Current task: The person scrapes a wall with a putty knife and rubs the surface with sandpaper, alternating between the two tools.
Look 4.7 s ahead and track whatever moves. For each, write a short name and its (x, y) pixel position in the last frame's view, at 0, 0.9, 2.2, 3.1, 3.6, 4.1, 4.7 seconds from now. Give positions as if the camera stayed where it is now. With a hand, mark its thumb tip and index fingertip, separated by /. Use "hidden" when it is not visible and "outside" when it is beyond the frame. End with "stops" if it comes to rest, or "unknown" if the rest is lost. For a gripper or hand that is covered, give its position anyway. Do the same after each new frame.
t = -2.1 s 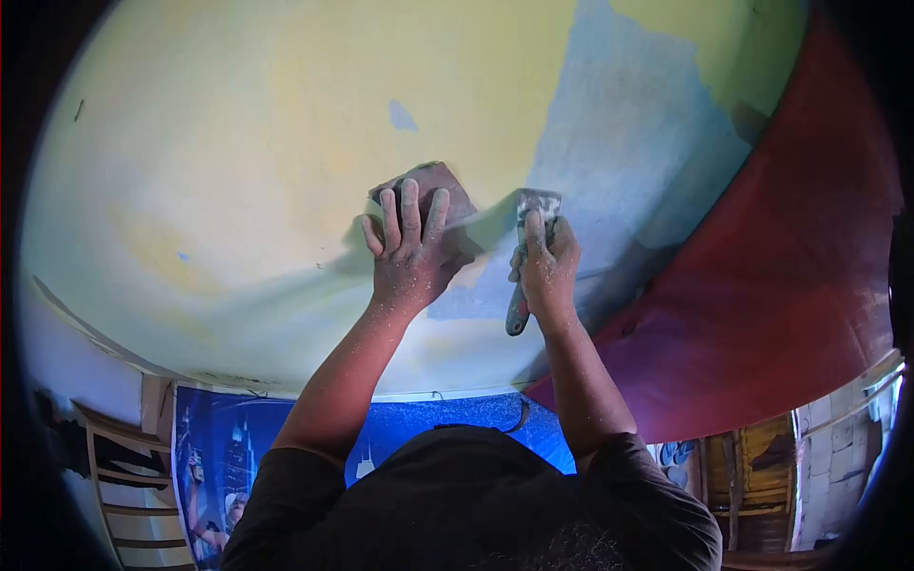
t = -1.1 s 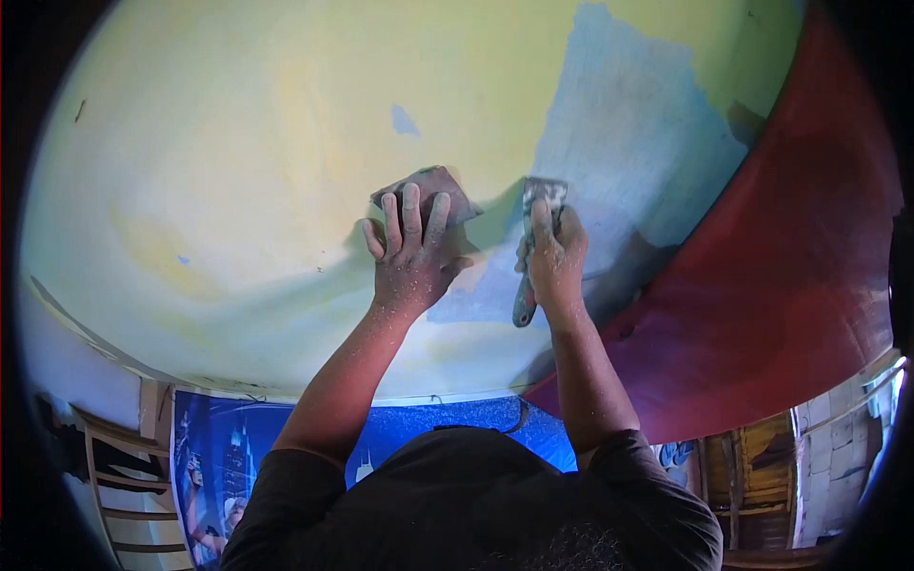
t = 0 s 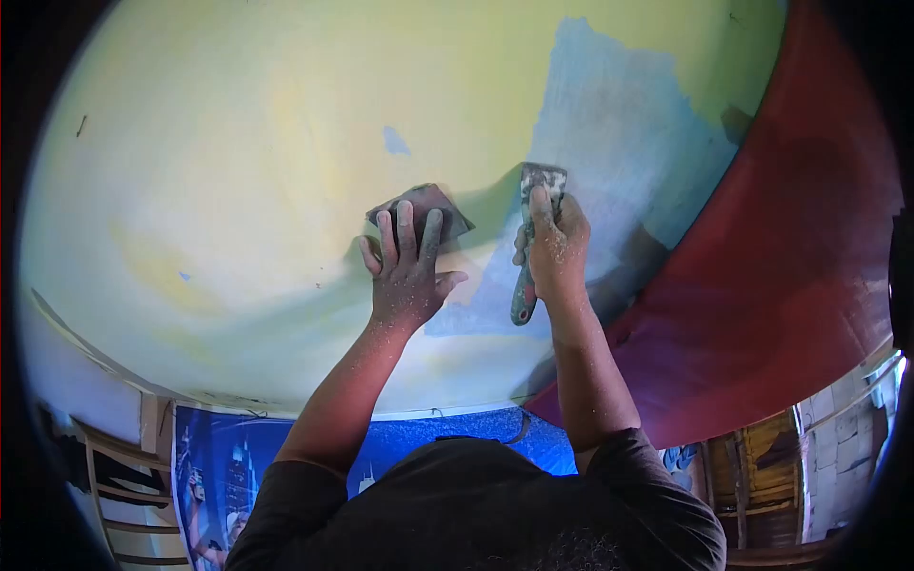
brown folded sandpaper: (420, 218) hidden (416, 226) (415, 235) (414, 232) (403, 210) (482, 153)
paint-stained putty knife: (537, 226) (540, 219) (548, 200) (543, 251) (536, 323) (549, 333) (556, 327)
right hand: (536, 189)/(531, 212) (538, 182)/(534, 206) (547, 162)/(543, 184) (542, 222)/(541, 235) (512, 318)/(538, 291) (525, 334)/(566, 295) (530, 324)/(569, 276)

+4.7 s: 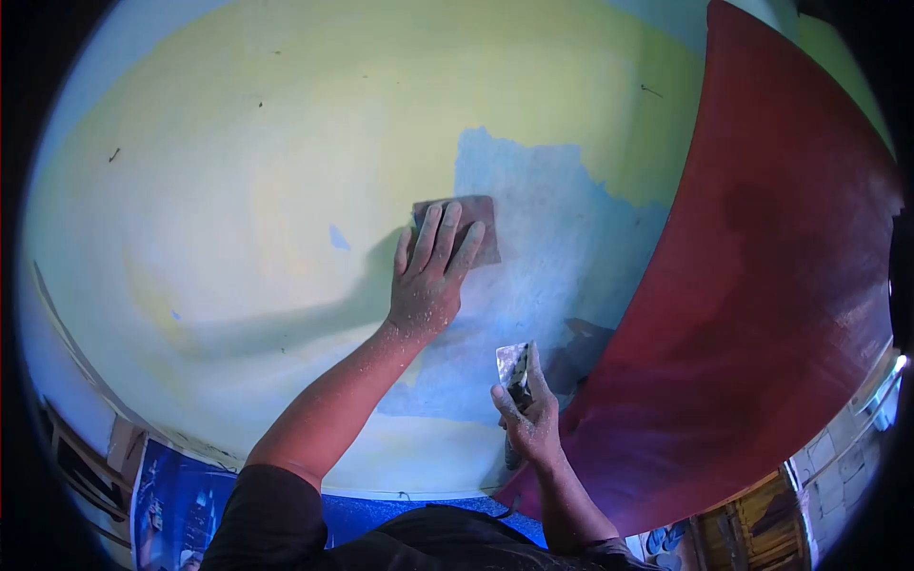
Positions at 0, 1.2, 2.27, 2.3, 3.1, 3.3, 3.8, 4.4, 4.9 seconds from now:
brown folded sandpaper: (457, 231) (502, 185) (500, 189) stops
paint-stained putty knife: (518, 395) (611, 202) (606, 179) (607, 180) (599, 193) (601, 181) (596, 190) (592, 181) (594, 190)
left hand: (447, 262)/(478, 228) (487, 217)/(524, 188) stops
right hand: (493, 391)/(533, 349) (595, 192)/(625, 156) (590, 172)/(619, 138) (590, 170)/(618, 137) (581, 182)/(611, 144) (582, 172)/(612, 136) (582, 180)/(609, 141) (574, 175)/(605, 135) (577, 177)/(605, 135)

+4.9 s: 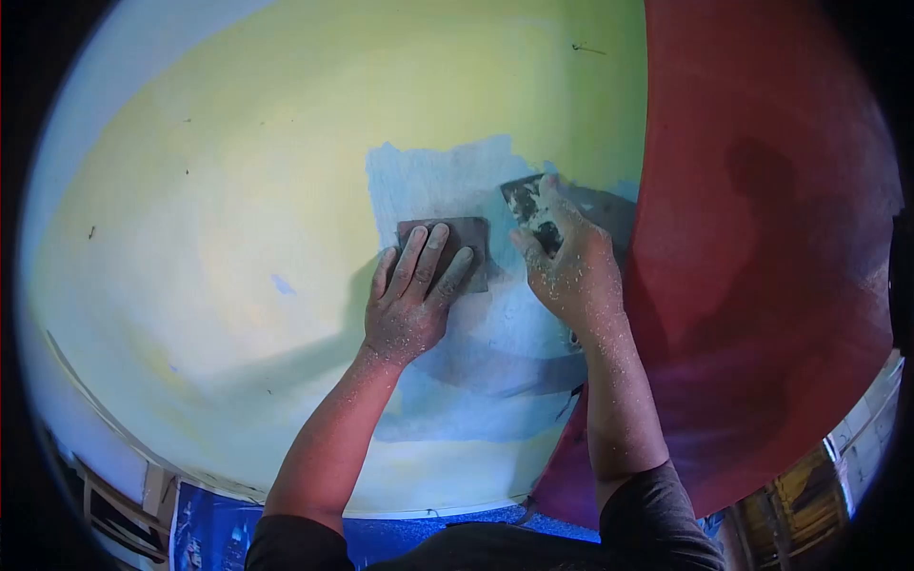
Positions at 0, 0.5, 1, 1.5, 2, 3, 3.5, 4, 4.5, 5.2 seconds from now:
paint-stained putty knife: (546, 238) (545, 233) (545, 235) (542, 242) (543, 240) (549, 261) (561, 260) (544, 241) (542, 241) (538, 245)
right hand: (523, 229)/(551, 170) (523, 232)/(552, 178) (523, 232)/(550, 178) (522, 236)/(551, 181) (520, 240)/(553, 185) (557, 236)/(539, 238) (546, 249)/(579, 209) (522, 223)/(551, 176) (521, 232)/(546, 194) (517, 230)/(542, 186)

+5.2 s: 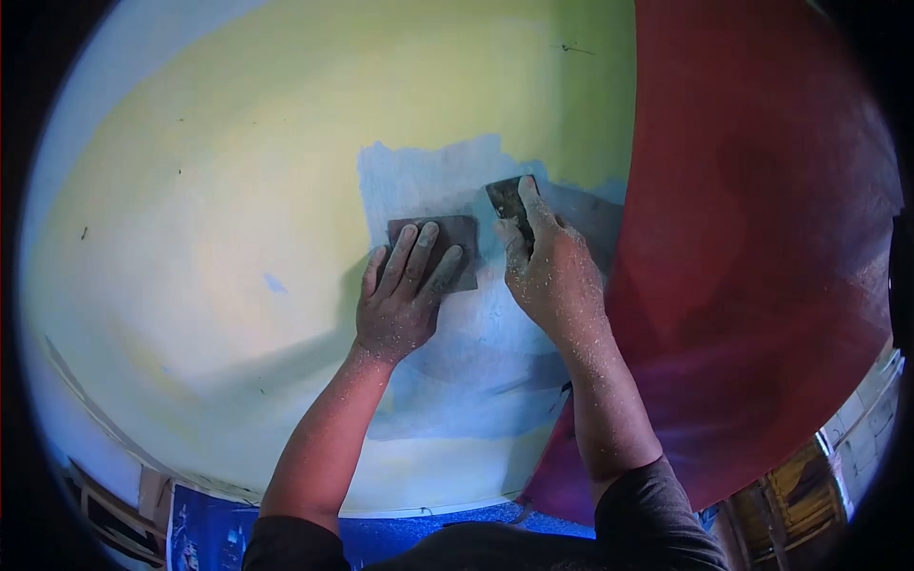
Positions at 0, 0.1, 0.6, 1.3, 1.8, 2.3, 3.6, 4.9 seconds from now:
brown folded sandpaper: (433, 254) (432, 255) (425, 280) (387, 431) (403, 454) (417, 465) (434, 459) (391, 294)
paint-stained putty knife: (527, 240) (528, 229) (502, 377) (456, 469) (451, 474) (457, 476) (487, 466) (522, 339)
left hand: (428, 283)/(457, 250) (428, 283)/(456, 250) (420, 309)/(443, 278) (376, 438)/(382, 438) (389, 460)/(392, 449) (412, 472)/(399, 438) (432, 449)/(439, 438) (424, 297)/(418, 262)
right hand: (506, 225)/(531, 180) (507, 213)/(533, 174) (475, 373)/(509, 338) (428, 464)/(448, 457) (418, 463)/(440, 441) (435, 468)/(451, 455) (462, 463)/(471, 471) (503, 326)/(526, 293)

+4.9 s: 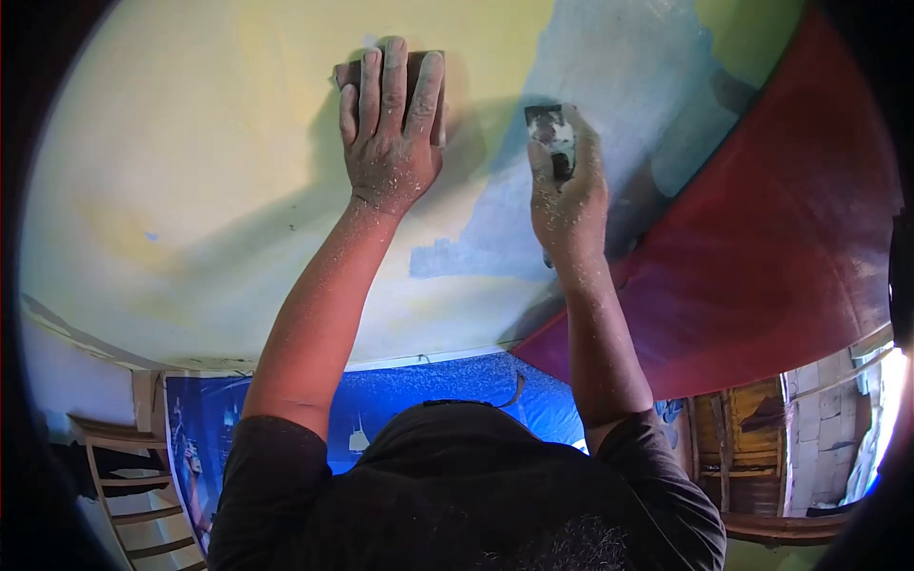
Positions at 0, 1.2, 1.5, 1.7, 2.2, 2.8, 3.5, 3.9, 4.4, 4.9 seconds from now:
brown folded sandpaper: (394, 97) (387, 96) (383, 93) (382, 94) (379, 95) (375, 95) (372, 97) stops
paint-stained putty knife: (560, 166) (527, 166) (526, 169) (526, 160) (526, 151) (523, 150) (522, 156) (521, 166) (516, 159) (513, 168)
left hand: (436, 103)/(436, 55) (442, 112)/(426, 60) (442, 112)/(424, 59) (441, 113)/(422, 61) (441, 110)/(421, 59) (437, 109)/(413, 61) stops
right hand: (539, 145)/(570, 112) (508, 142)/(532, 113) (503, 143)/(531, 115) (504, 139)/(533, 110) (502, 129)/(531, 99) (499, 127)/(526, 98) (502, 135)/(527, 105) (496, 139)/(523, 109) (500, 138)/(527, 104) (492, 143)/(517, 105)

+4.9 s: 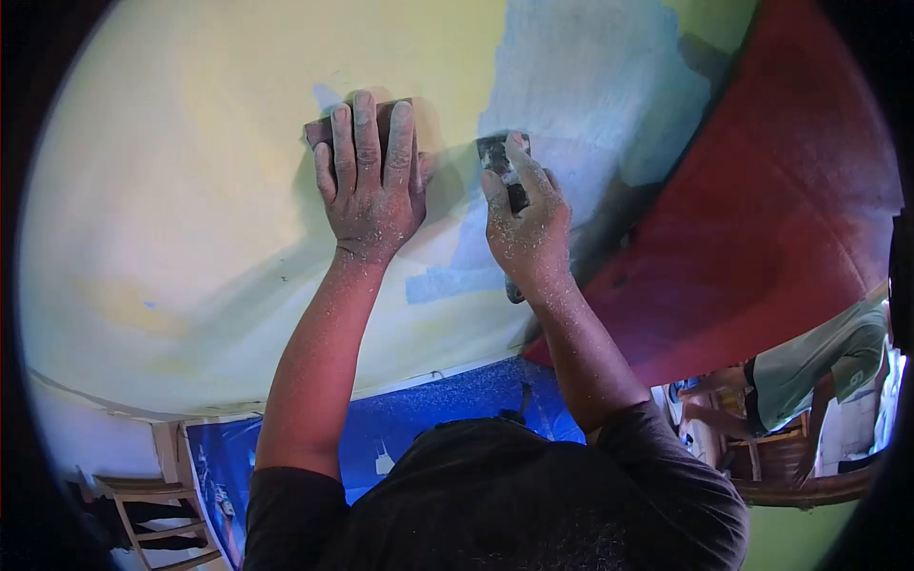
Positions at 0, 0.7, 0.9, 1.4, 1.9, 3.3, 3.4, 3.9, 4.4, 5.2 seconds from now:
paint-stained putty knife: (516, 200) (513, 200) (510, 183) (508, 196) (507, 180) (515, 209) (515, 208) (516, 213) (509, 203) (507, 193)
right hand: (492, 177)/(512, 136) (489, 178)/(509, 137) (486, 165)/(508, 125) (485, 171)/(505, 129) (483, 162)/(506, 119) (493, 192)/(511, 146) (494, 194)/(512, 147) (492, 195)/(511, 150) (485, 189)/(509, 143) (482, 179)/(506, 130)

